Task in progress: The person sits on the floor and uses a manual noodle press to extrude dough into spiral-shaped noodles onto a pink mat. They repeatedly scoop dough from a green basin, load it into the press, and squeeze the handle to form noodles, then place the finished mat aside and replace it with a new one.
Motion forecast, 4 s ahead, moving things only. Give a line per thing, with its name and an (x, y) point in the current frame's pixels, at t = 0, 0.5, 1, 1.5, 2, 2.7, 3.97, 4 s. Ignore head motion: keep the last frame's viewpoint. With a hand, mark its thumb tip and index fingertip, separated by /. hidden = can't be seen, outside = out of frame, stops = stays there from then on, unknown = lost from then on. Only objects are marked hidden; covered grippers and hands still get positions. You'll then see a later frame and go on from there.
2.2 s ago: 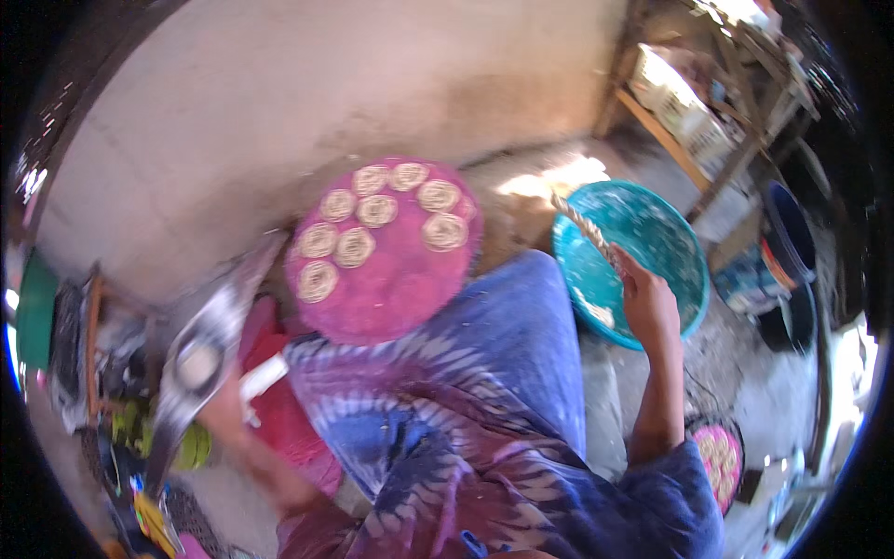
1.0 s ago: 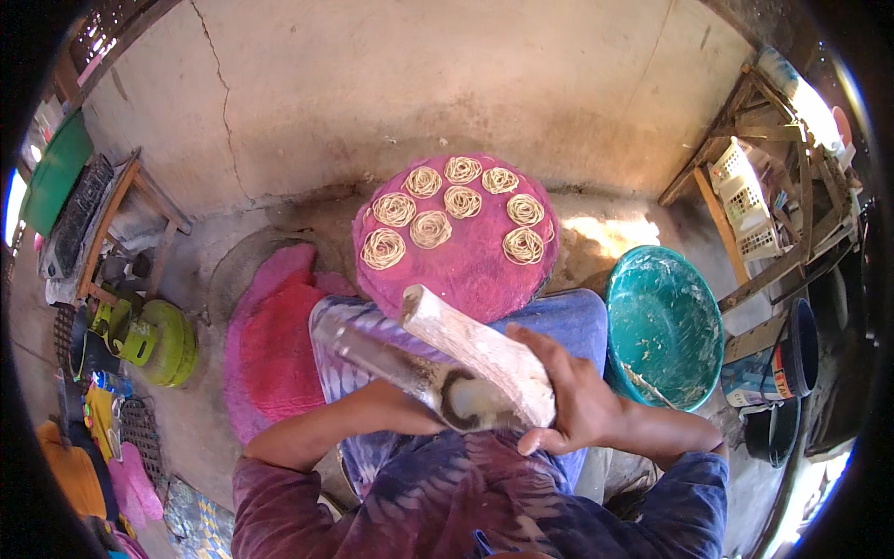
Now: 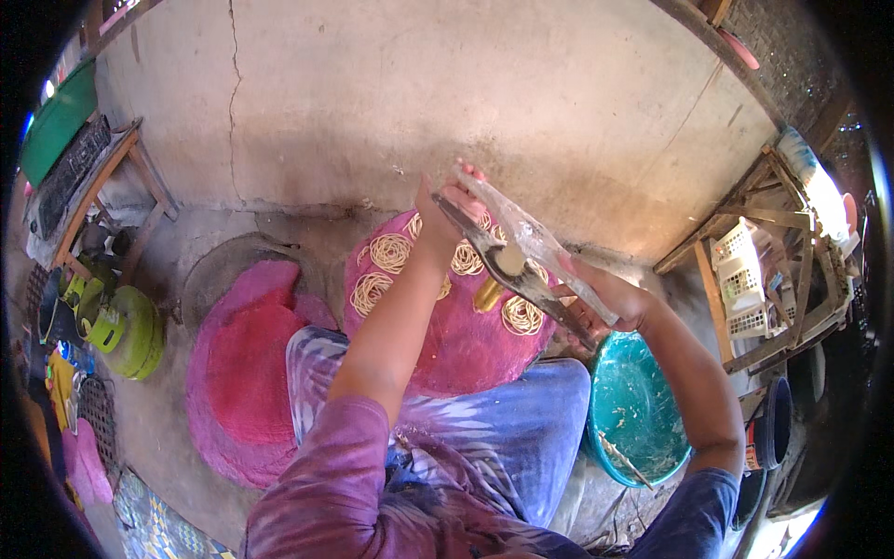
wooden noodle press with brass barrel: (503, 268) (507, 267) (514, 267) (521, 270) (550, 261) (516, 318) (543, 311) (544, 310)
wooden press plunger: (531, 240) (532, 237) (539, 240) (552, 254) (583, 253) (541, 295) (572, 299) (572, 299)
left hand: (420, 169)/(459, 161) (410, 150)/(441, 148) (432, 147)/(467, 150) (484, 238)/(496, 270) (475, 293)/(479, 257) (432, 188)/(461, 197) (505, 289)/(505, 304) (505, 288)/(503, 303)
right hand: (569, 254)/(552, 293) (568, 258)/(561, 303) (576, 269)/(562, 310) (584, 288)/(559, 314) (607, 294)/(580, 315) (576, 313)/(567, 356) (604, 336)/(581, 367) (604, 334)/(581, 365)

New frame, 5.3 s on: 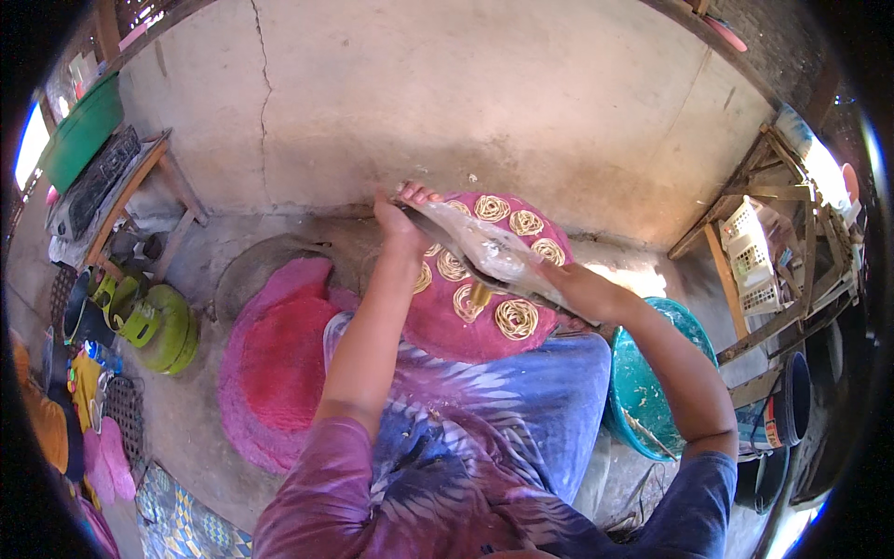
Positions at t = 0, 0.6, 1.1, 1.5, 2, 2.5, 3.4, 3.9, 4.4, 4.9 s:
wooden noodle press with brass barrel: (482, 279) (494, 277) (503, 266) (539, 256) (568, 291) (399, 418) (526, 381) (524, 434) (484, 290) (237, 199)
wooden press plunger: (493, 253) (508, 251) (525, 248) (562, 249) (595, 287) (427, 399) (634, 395) (628, 312) (576, 303) (337, 302)
dough-covered spatula: (648, 436) (648, 436) (648, 436) (648, 436) (648, 436) (648, 436) (648, 436) (648, 436) (648, 436) (652, 411)
left hand: (378, 185)/(400, 188) (396, 179)/(438, 176) (478, 250)/(476, 262) (475, 302)/(469, 274) (342, 418)/(328, 413) (447, 419)/(451, 389) (540, 405)/(548, 373) (527, 454)/(545, 426) (504, 293)/(512, 268) (254, 189)/(273, 177)
right hand: (534, 258)/(543, 300) (553, 270)/(558, 299) (562, 271)/(554, 297) (594, 276)/(571, 299) (623, 324)/(595, 352) (494, 418)/(495, 412) (631, 295)/(646, 255) (643, 253)/(671, 221) (644, 324)/(629, 309) (662, 432)/(659, 433)

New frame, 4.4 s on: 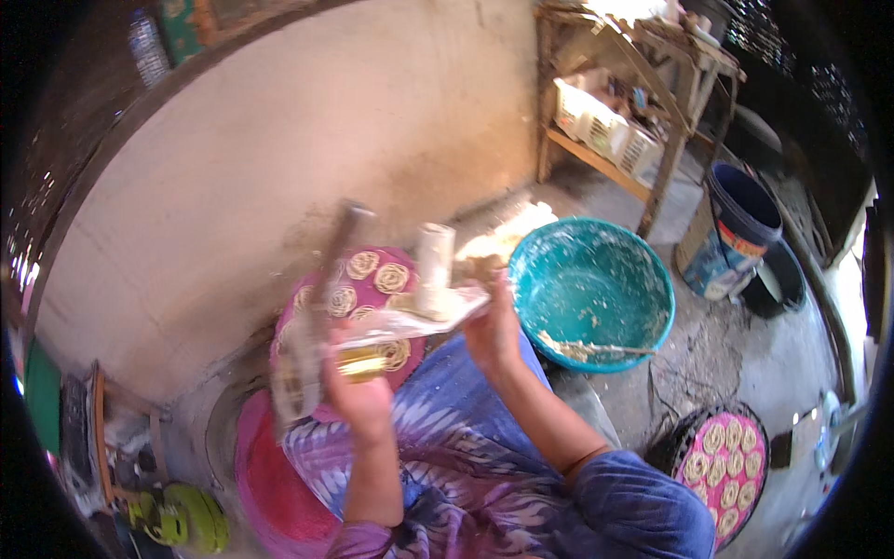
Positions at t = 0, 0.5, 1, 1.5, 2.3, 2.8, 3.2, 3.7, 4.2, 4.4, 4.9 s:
wooden noodle press with brass barrel: (307, 363) (143, 400) (264, 414) (237, 487) (242, 525) (185, 409) (183, 388) (273, 375) (309, 377) (321, 387) (281, 403)
wooden press plunger: (430, 305) (248, 427) (356, 487) (344, 518) (248, 465) (238, 444) (235, 430) (241, 433) (247, 437) (250, 439) hidden
dough-covered spatula: (603, 349) (594, 339) (407, 434) (409, 484) (338, 475) (581, 326) (569, 346) (571, 302) (384, 348) (332, 352) (240, 428)
left hand: (319, 356)/(322, 331) (147, 388)/(154, 371) (269, 419)/(283, 421) (238, 490)/(259, 483) (219, 514)/(211, 513) (203, 406)/(177, 392) (214, 383)/(186, 365) (298, 378)/(273, 345) (338, 357)/(310, 336) (343, 392)/(317, 366) (300, 400)/(280, 382)
right hand: (507, 275)/(486, 272) (627, 337)/(626, 338) (450, 400)/(413, 409) (456, 448)/(415, 459) (394, 470)/(371, 462) (619, 324)/(602, 320) (588, 352)/(574, 348) (612, 311)/(600, 300) (449, 358)/(435, 358) (407, 352)/(385, 337) (343, 380)/(304, 371)

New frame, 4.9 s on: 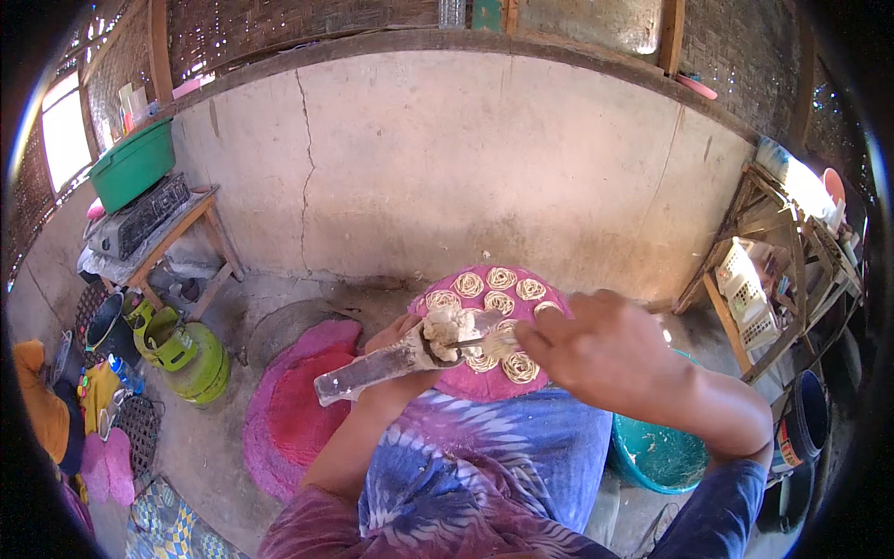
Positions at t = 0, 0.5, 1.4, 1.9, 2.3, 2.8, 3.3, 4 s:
wooden noodle press with brass barrel: (426, 345) (421, 346) (402, 334) (412, 341) (434, 343) (271, 330) (447, 355) (480, 472)
wooden press plunger: hidden hidden (335, 403) (345, 386) (352, 372) (348, 387) (514, 465) (505, 438)
dough-covered spatula: (486, 340) (482, 318) (499, 343) (466, 363) (495, 374) (645, 448) (651, 465) (651, 465)
left hand: (449, 354)/(437, 330) (441, 359)/(428, 331) (424, 342)/(404, 316) (450, 339)/(436, 316) (450, 346)/(442, 314) (301, 334)/(293, 307) (460, 367)/(471, 353) (496, 493)/(520, 463)
right hand: (556, 356)/(531, 333) (531, 345)/(523, 331) (556, 350)/(539, 339) (497, 401)/(486, 370) (516, 417)/(507, 390) (654, 464)/(653, 465) (548, 437)/(476, 450) (514, 485)/(522, 414)

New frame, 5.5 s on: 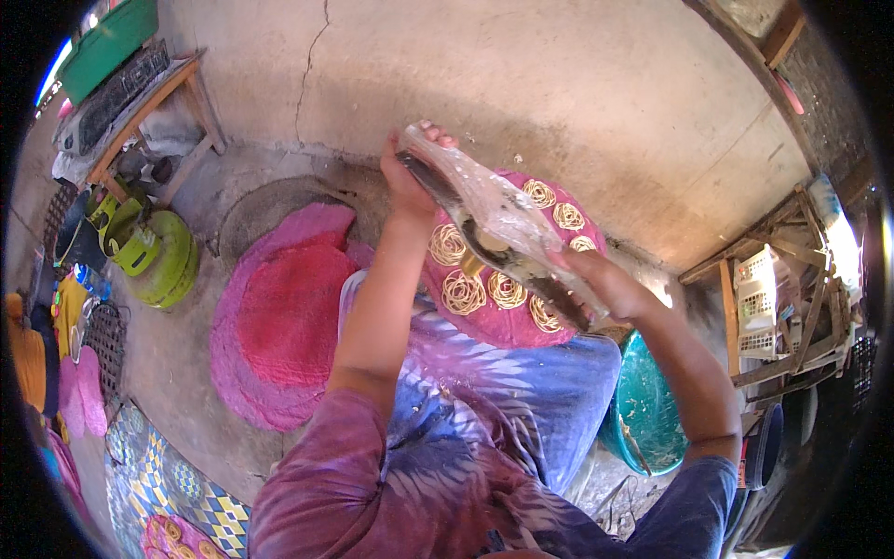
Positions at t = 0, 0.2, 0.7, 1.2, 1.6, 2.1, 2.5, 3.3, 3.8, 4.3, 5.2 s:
wooden noodle press with brass barrel: (482, 247) (481, 265) (454, 268) hidden hidden hidden hidden (455, 393) (463, 376) (411, 403) (314, 491)
wooden press plunger: (503, 217) (508, 237) (465, 225) (458, 434) (458, 420) (470, 417) (474, 412) (484, 401) (498, 398) (464, 425) (381, 534)
pink mat with noodle spirals: (520, 266) (520, 266) (524, 258) (500, 250) (512, 254) (662, 353) (751, 434) (762, 448) (734, 458) (660, 274) (238, 362)
left hand: (392, 128)/(422, 132) (388, 143)/(418, 149) (305, 102)/(335, 128) (432, 239)/(438, 328) (538, 197)/(534, 271) (530, 195)/(539, 269) (443, 213)/(474, 287) (446, 267)/(459, 340) (455, 283)/(485, 358) (378, 365)/(431, 413) (377, 552)/(418, 534)
right hand: (552, 249)/(540, 273) (556, 265)/(536, 301) (605, 260)/(569, 262) (587, 297)/(556, 288) (582, 302)/(563, 292) (692, 438)/(691, 417) (737, 502)/(742, 490) (741, 483)/(748, 482) (701, 516)/(701, 515) (672, 345)/(669, 336) (311, 310)/(305, 313)

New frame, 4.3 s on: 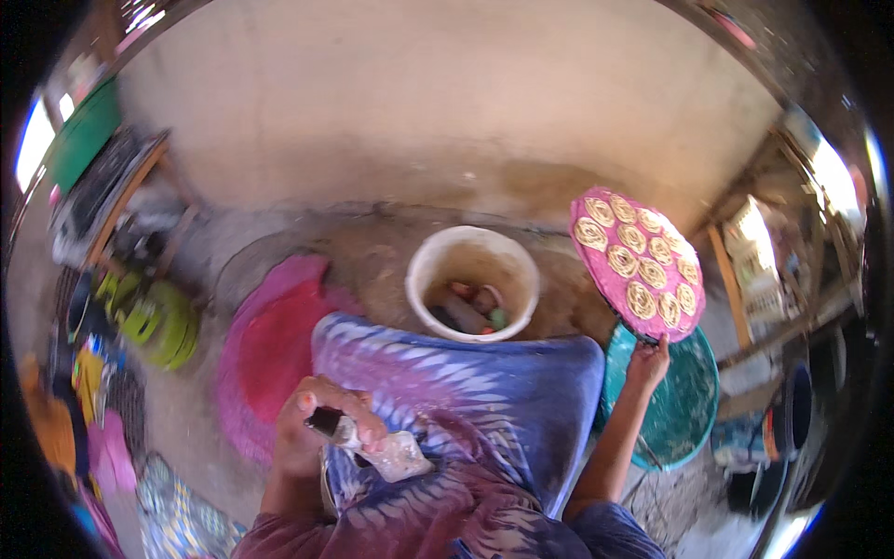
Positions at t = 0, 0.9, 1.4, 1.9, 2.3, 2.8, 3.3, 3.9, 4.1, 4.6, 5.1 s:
wooden noodle press with brass barrel: (335, 430) (278, 510) (268, 507) (271, 496) (267, 472) (457, 438) (576, 396) (586, 383) (590, 386) (577, 392) (581, 375)
wooden press plunger: (388, 450) (327, 546) (317, 552) (320, 550) (320, 509) (507, 427) (622, 389) (632, 386) (633, 389) (621, 391) (623, 380)
pink mat with noodle spirals: (637, 264) (236, 414) (221, 483) (227, 472) stops
round woven bamboo tray: hidden (312, 432) (259, 445) (286, 346) (495, 286) (475, 294) stops
empty pink mesh mat: (225, 383) (225, 383) (225, 383) (225, 383) (225, 383) (225, 383) (273, 383) (286, 399) (290, 396) (284, 406) (204, 363)
round red mesh mat: (257, 371) (257, 371) (257, 371) (257, 371) (257, 371) (257, 371) (297, 313) (290, 317) stops
left hand: (294, 398)/(365, 440) (315, 558)/(363, 549) outside outside (290, 517)/(352, 527) (298, 362)/(298, 343) (332, 346)/(302, 335) (240, 422)/(220, 424) (244, 409)/(231, 411) (244, 401)/(227, 399) (164, 325)/(157, 316)
right hand: (667, 334)/(662, 326) (294, 359)/(290, 363) (257, 408)/(263, 415) (333, 295)/(331, 305) (586, 311)/(581, 305) (552, 484)/(490, 459) (604, 459)/(552, 426) (615, 445)/(558, 424) (619, 448)/(562, 428) (612, 450)/(555, 407) (617, 435)/(562, 389)

